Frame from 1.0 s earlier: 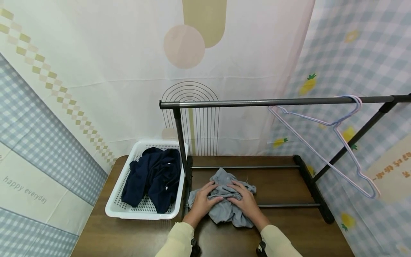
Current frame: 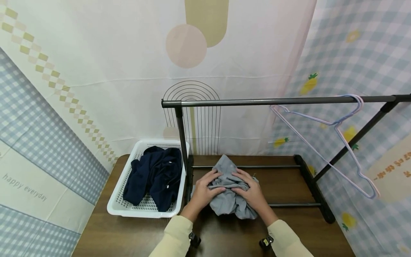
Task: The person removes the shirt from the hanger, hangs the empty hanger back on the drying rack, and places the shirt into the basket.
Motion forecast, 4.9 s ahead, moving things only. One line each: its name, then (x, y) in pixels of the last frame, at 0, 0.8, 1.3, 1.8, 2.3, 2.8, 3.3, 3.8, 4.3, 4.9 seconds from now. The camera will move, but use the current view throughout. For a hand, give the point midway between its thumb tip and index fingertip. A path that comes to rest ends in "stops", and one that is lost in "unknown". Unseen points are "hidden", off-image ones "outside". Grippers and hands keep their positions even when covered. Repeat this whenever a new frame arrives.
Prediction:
light gray shirt: (227, 188) (228, 180) (224, 180) (212, 182) (198, 186) (179, 191) (166, 186) (161, 184) (161, 179) (157, 178)
left hand: (225, 181) (226, 174) (221, 173) (211, 176) (194, 178) (175, 182) (161, 175) (151, 169) (148, 167) (142, 171)
right hand: (234, 181) (237, 174) (233, 172) (223, 175) (208, 177) (189, 179) (174, 170) (173, 167) (191, 176) (232, 180)

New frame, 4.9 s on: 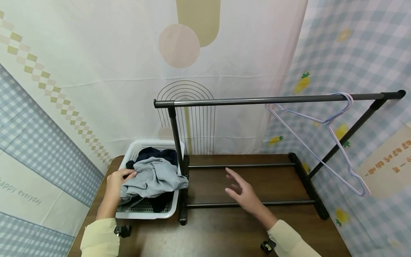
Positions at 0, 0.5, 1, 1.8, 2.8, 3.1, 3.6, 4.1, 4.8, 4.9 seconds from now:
light gray shirt: (152, 179) (152, 189) (154, 189) (155, 185) (158, 168) (159, 170) (158, 172) (157, 173) (150, 173) (149, 173)
left hand: (137, 173) (135, 186) (132, 174) (168, 189) (163, 155) (163, 156) (166, 160) (167, 159) (180, 169) (179, 166)
right hand: (228, 179) (238, 177) (241, 177) (243, 176) (254, 167) (256, 168) (258, 171) (259, 173) stops

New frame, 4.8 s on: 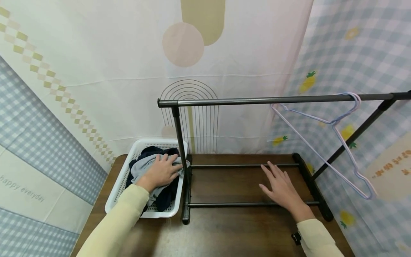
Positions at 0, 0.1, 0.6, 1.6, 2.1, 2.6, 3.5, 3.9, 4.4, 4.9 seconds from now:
left hand: (183, 168) (182, 165) (172, 151) (178, 161) (182, 154) (182, 161) (181, 164) (182, 161) (170, 154) (164, 162)

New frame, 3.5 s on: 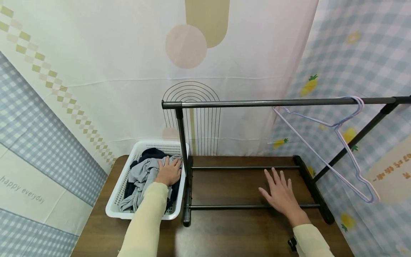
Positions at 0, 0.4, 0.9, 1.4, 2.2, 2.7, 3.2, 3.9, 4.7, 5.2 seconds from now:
light gray shirt: (149, 176) (148, 176) (156, 176) stops
left hand: (182, 165) (183, 162) (171, 155) (165, 163) (164, 167) (164, 165) (161, 176) (164, 178) (152, 179) (155, 180)

